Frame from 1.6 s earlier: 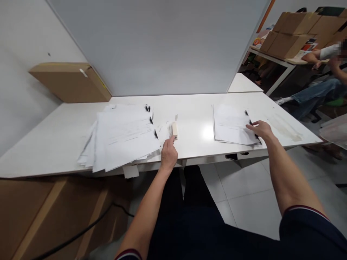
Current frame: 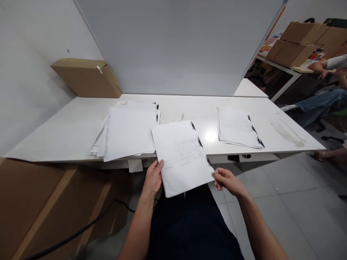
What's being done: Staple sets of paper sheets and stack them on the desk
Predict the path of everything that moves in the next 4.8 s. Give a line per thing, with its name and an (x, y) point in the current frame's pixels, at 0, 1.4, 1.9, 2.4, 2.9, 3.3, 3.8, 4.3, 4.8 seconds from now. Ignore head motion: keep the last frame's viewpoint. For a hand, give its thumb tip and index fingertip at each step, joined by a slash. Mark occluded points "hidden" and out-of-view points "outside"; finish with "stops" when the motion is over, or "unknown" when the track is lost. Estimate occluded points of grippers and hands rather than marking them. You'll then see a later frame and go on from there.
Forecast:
printed paper set with black edge marks: (181, 156) (194, 133) (199, 132) (201, 110) (202, 114) (200, 115) (199, 137) (204, 177) (206, 169)
left hand: (163, 160)/(165, 158) (172, 140)/(171, 135) (173, 137)/(174, 136) (171, 135)/(168, 125) (181, 128)/(180, 125) (181, 132)/(180, 130) (185, 150)/(184, 146) (178, 148)/(175, 137) (177, 139)/(178, 130)
right hand: (213, 173)/(217, 179) (223, 128)/(226, 132) (224, 129)/(226, 131) (229, 122)/(225, 120) (211, 132)/(207, 129) (208, 133)/(204, 133) (218, 150)/(214, 150) (220, 178)/(213, 174) (220, 171)/(215, 168)

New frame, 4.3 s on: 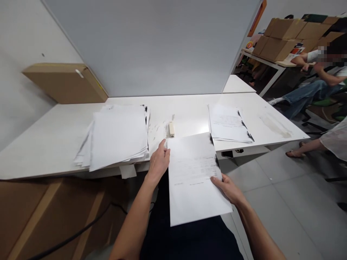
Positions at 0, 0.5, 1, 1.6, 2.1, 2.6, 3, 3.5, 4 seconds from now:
printed paper set with black edge marks: (195, 177) (196, 168) (195, 166) (228, 119) (224, 123) stops
blank white paper set: (119, 136) (119, 136) (119, 136) (119, 136) (119, 136) (118, 137) (128, 139) (179, 156) (193, 166)
left hand: (169, 150)/(166, 139) (168, 141)/(169, 132) (167, 142)/(171, 134) (165, 142)/(166, 133) (150, 155)/(149, 152) (143, 151)/(140, 145) (142, 152)/(144, 149) unknown
right hand: (212, 176)/(206, 173) (212, 170)/(208, 167) (212, 169)/(208, 165) (242, 127)/(242, 126) (232, 131)/(233, 128) (205, 154)/(203, 152) (195, 160)/(193, 159) (199, 161)/(197, 160) (210, 171)/(208, 167)

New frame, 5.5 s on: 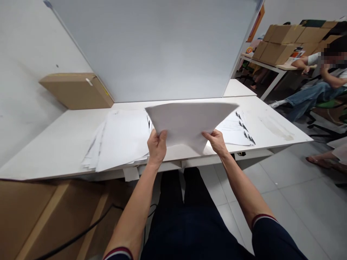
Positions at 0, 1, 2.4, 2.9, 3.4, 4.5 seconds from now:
blank white paper set: (187, 126) (191, 137) (197, 178) (198, 172) (197, 169) (222, 127)
left hand: (166, 131)/(164, 136) (170, 146)/(169, 145) (166, 141)/(168, 138) (166, 143)/(170, 135) (165, 146)/(173, 137) (163, 158)/(161, 155)
right hand: (203, 133)/(203, 131) (219, 125)/(216, 127) (215, 179)/(210, 183) (214, 176)/(208, 177) (212, 174)/(208, 174) (237, 130)/(243, 125)

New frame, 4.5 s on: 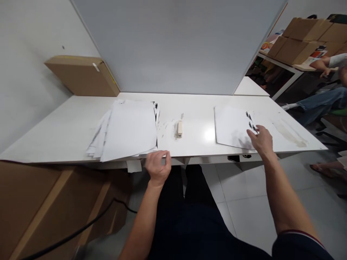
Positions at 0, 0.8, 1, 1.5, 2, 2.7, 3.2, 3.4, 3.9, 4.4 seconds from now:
blank white paper set: (130, 130) (135, 138) (166, 147) (194, 163) (194, 127) (189, 117) (188, 121) (186, 109) (196, 134) (196, 136)
left hand: (168, 154)/(167, 151) (157, 153)/(158, 149) (181, 173)/(186, 172) (167, 169)/(166, 171) (170, 141)/(169, 141) (165, 130)/(166, 130) (165, 131)/(165, 132) (165, 129)/(158, 126) (174, 138)/(171, 132) (174, 142)/(174, 143)
right hand: (247, 131)/(254, 127) (188, 157)/(183, 158) (191, 149)/(182, 154) (208, 168)/(206, 165) (213, 147)/(210, 144) (205, 130)/(203, 128) (202, 135)/(200, 134) (214, 126)/(212, 128) (225, 122)/(227, 128) (224, 127)/(229, 133)

